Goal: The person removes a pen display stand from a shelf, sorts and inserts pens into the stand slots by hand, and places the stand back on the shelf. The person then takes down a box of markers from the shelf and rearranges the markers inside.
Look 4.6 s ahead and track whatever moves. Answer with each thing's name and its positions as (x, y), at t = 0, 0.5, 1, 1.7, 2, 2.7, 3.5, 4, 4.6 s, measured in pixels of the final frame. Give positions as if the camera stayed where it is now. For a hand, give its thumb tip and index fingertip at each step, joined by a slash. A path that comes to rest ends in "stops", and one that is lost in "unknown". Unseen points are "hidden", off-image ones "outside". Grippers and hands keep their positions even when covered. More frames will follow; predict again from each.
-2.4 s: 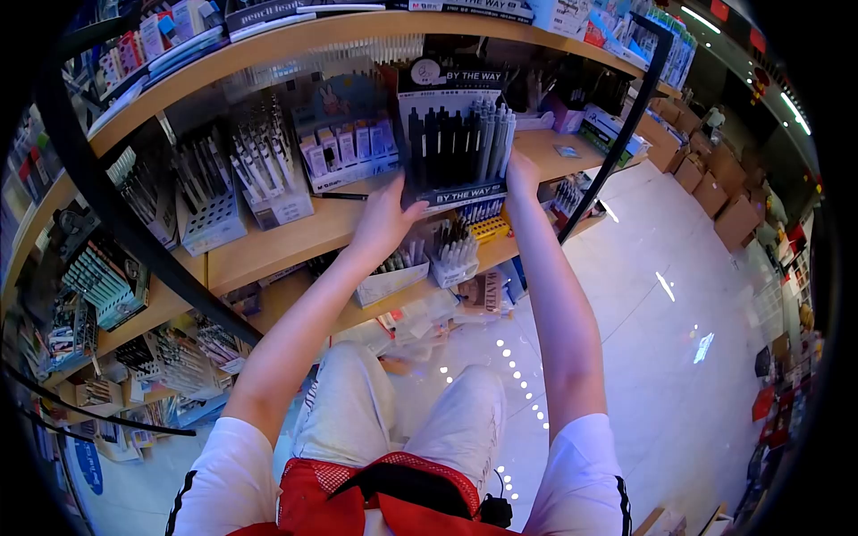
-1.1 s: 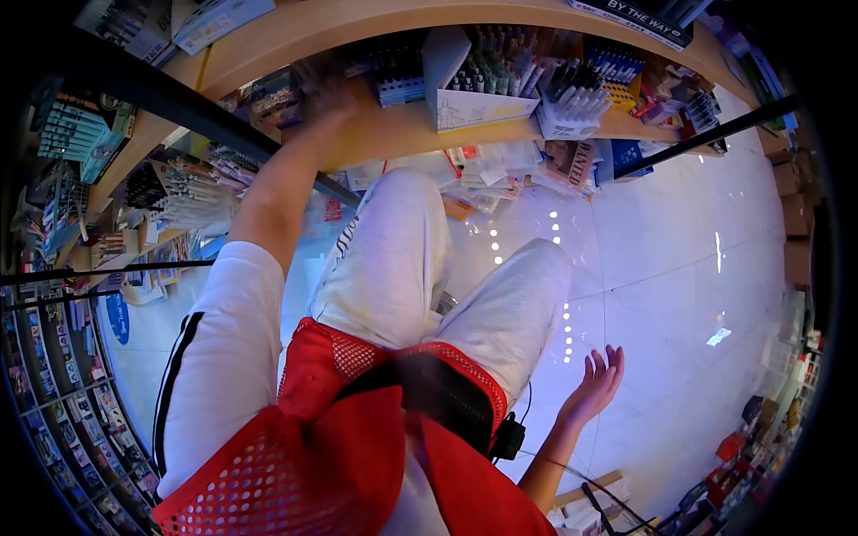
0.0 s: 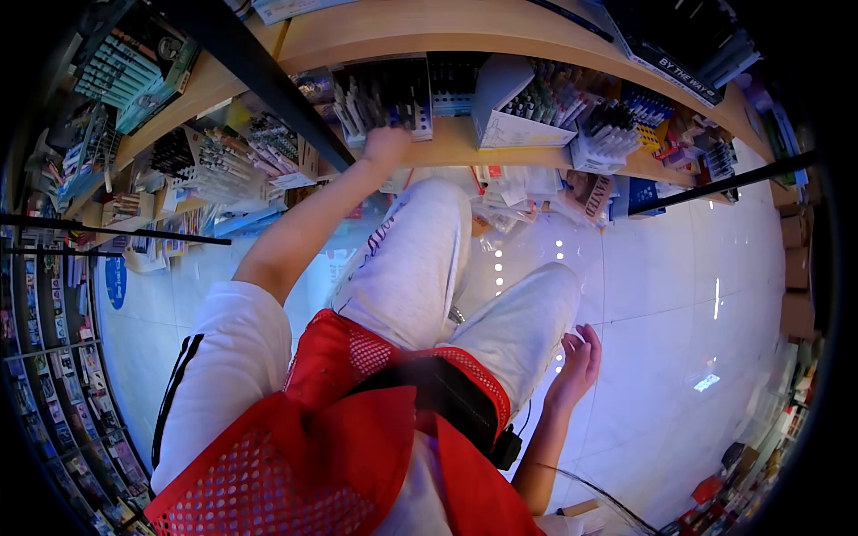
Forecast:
white BY THE WAY pen display stand: (383, 102) (389, 118) (399, 127) (546, 264) (556, 315) (578, 271) (548, 264) (561, 301) (535, 341)
black pen: hidden hidden hidden hidden hidden (625, 329) (613, 284) (617, 369) (560, 439)
left hand: (397, 144)/(397, 144) (393, 175)/(397, 167) (396, 197)/(410, 182) (433, 301)/(444, 232) (501, 305)/(513, 277) (466, 270)/(498, 256) (430, 279)/(473, 273) (451, 349)/(475, 275) (434, 370)/(475, 314)
right hand: (586, 342)/(585, 325) (448, 157)/(454, 154) (445, 157)/(452, 142) (555, 329)/(554, 308) (568, 373)/(573, 351) (574, 412)/(578, 371) (543, 434)/(548, 385) (571, 462)/(604, 433) (557, 438)/(580, 439)

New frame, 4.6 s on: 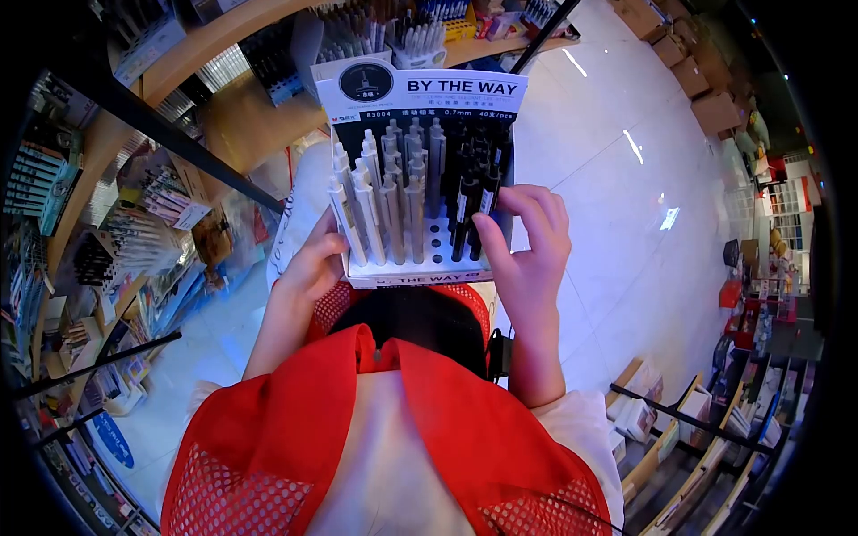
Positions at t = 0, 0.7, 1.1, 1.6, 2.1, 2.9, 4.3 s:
white BY THE WAY pen display stand: (418, 177) (425, 182) (432, 187) (443, 198) (432, 175) (381, 115) (393, 131)
black pen: (484, 214) (490, 198) (512, 201) (531, 185) (595, 210) (585, 132) (504, 145)
black pen: hidden hidden hidden hidden (463, 202) (424, 140) (448, 154)
left hand: (347, 242)/(363, 194) (376, 242)/(375, 194) (392, 245)/(389, 203) (396, 251)/(385, 199) (354, 226)/(376, 194) (299, 222)/(321, 168) (307, 218)/(326, 164)
right hand: (483, 219)/(499, 199) (487, 201)/(496, 191) (511, 196)/(518, 191) (527, 179)/(540, 172) (616, 205)/(620, 182) (602, 132)/(596, 86) (502, 149)/(503, 121)

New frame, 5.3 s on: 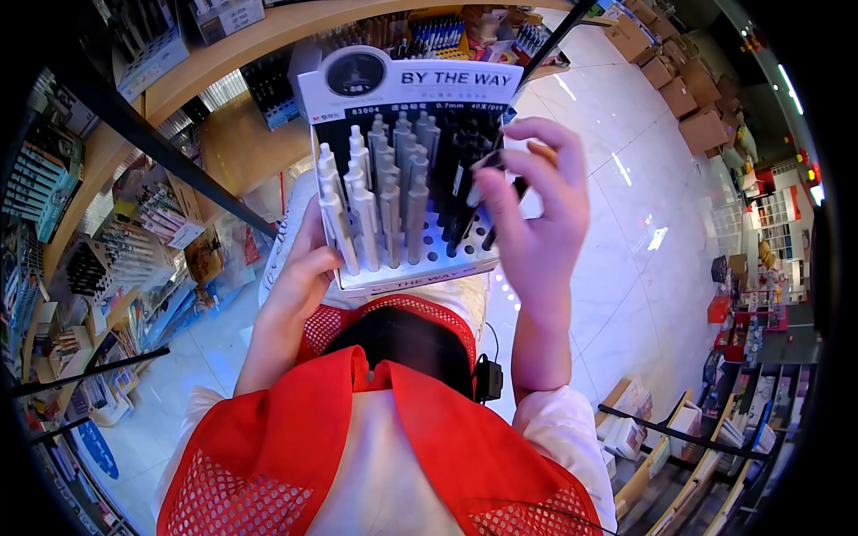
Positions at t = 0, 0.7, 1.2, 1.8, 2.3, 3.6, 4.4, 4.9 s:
white BY THE WAY pen display stand: (406, 174) (404, 178) (403, 173) (391, 167) (389, 166) (407, 169) (409, 171) (423, 192)
black pen: (501, 217) (493, 201) (494, 208) (484, 210) (488, 212) hidden hidden (494, 229)
black pen: (469, 204) (520, 185) (490, 192) (480, 197) (472, 202) hidden hidden (479, 230)
black pen: hidden hidden hidden hidden hidden (455, 199) (462, 201) (485, 196)
left hand: (341, 259)/(344, 191) (334, 246)/(342, 193) (331, 242)/(340, 188) (316, 243)/(326, 190) (309, 247)/(327, 195) (336, 254)/(336, 181) (345, 259)/(346, 188) (352, 253)/(357, 194)
right hand: (471, 179)/(495, 167) (587, 141)/(567, 129) (502, 121)/(503, 127) (487, 145)/(495, 142) (480, 162)/(489, 153) (463, 177)/(490, 173) (468, 170)/(488, 174) (547, 158)/(549, 140)

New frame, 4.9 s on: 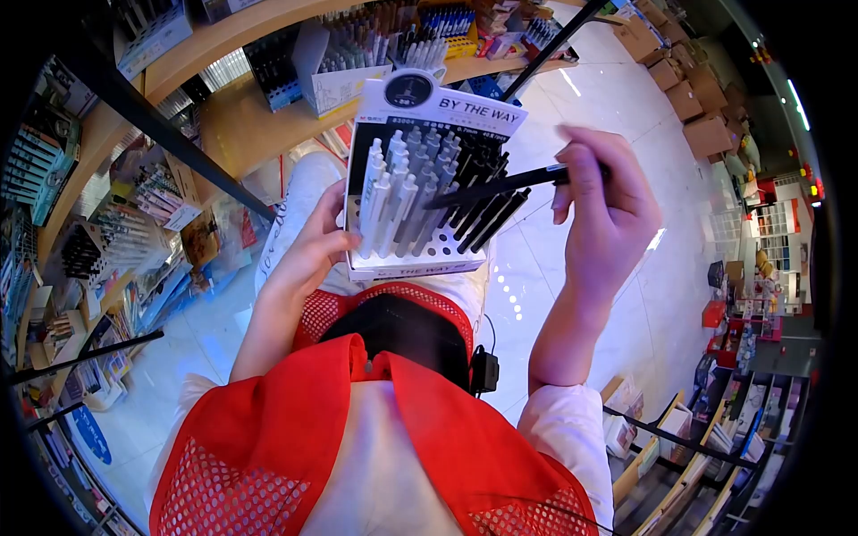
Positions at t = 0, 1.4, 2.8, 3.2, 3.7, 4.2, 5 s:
white BY THE WAY pen display stand: (429, 178) (408, 161) (393, 148) (413, 115) (383, 149) (417, 172) (380, 166)
black pen: (500, 220) hidden (492, 189) (478, 164) hidden hidden hidden
black pen: (485, 220) hidden (469, 190) hidden hidden hidden hidden
black pen: (499, 185) (455, 211) (444, 192) hidden hidden hidden hidden
black pen: hidden hidden hidden hidden hidden (505, 164) (472, 201)
left hand: (354, 238)/(361, 178) (328, 234)/(332, 167) (307, 228)/(315, 168) (324, 198)/(345, 164) (382, 218)/(396, 200) (396, 240)/(410, 226) (375, 232)/(389, 210)
right hand: (565, 150)/(567, 132) (472, 197)/(476, 178) (508, 161)/(492, 141) (483, 140)/(462, 129) (464, 170)/(505, 138) (493, 155)/(512, 154) (480, 197)/(495, 153)

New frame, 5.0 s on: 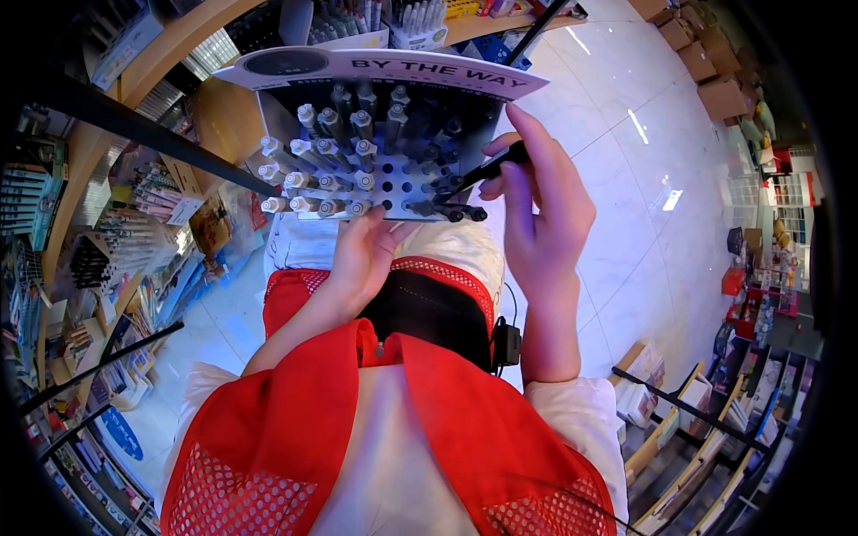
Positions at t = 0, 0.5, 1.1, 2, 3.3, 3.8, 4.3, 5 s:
white BY THE WAY pen display stand: (379, 137) (368, 132) (377, 133) (392, 125) (376, 139) (379, 150) (396, 140) (380, 133)
black pen: (483, 172) (476, 170) (455, 181) hidden hidden hidden hidden hidden
black pen: hidden hidden hidden (444, 174) (453, 209) (419, 183) hidden hidden
black pen: hidden hidden hidden hidden hidden hidden (428, 165) (452, 200)
left hand: (378, 209)/(394, 184) (374, 204)/(392, 180) (378, 207)/(396, 185) (366, 205)/(380, 190) (363, 205)/(374, 180) (364, 205)/(369, 183) stops
right hand: (493, 166)/(506, 115) (498, 169)/(513, 154) (468, 186)/(480, 167) (465, 183)/(466, 159) (478, 218)/(483, 205) (456, 197)/(459, 186) (442, 177)/(452, 158) (489, 228)/(508, 200)

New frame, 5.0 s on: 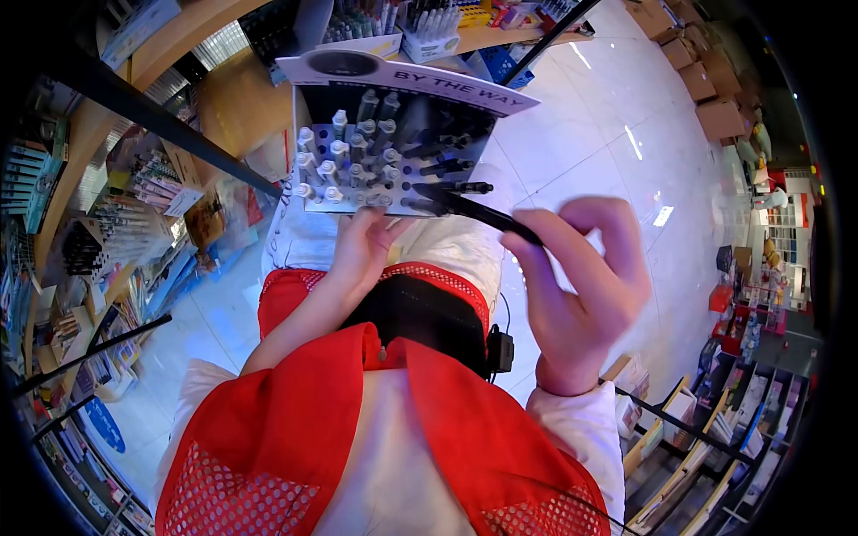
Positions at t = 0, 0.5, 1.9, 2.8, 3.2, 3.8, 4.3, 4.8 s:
white BY THE WAY pen display stand: (394, 138) (409, 151) (375, 142) (399, 170) (392, 156) (413, 150) (405, 163) (398, 157)
black pen: (480, 213) (441, 198) hidden hidden hidden hidden hidden hidden
black pen: hidden hidden (514, 195) (472, 189) (467, 193) hidden hidden hidden
black pen: hidden hidden hidden hidden hidden (499, 167) (470, 186) (451, 190)
right hand: (512, 241)/(535, 218) (466, 221)/(471, 206) (551, 211)/(563, 193) (501, 211)/(497, 192) (495, 214)/(500, 190) (513, 182)/(520, 165) (514, 208)/(502, 181) (492, 226)/(478, 200)

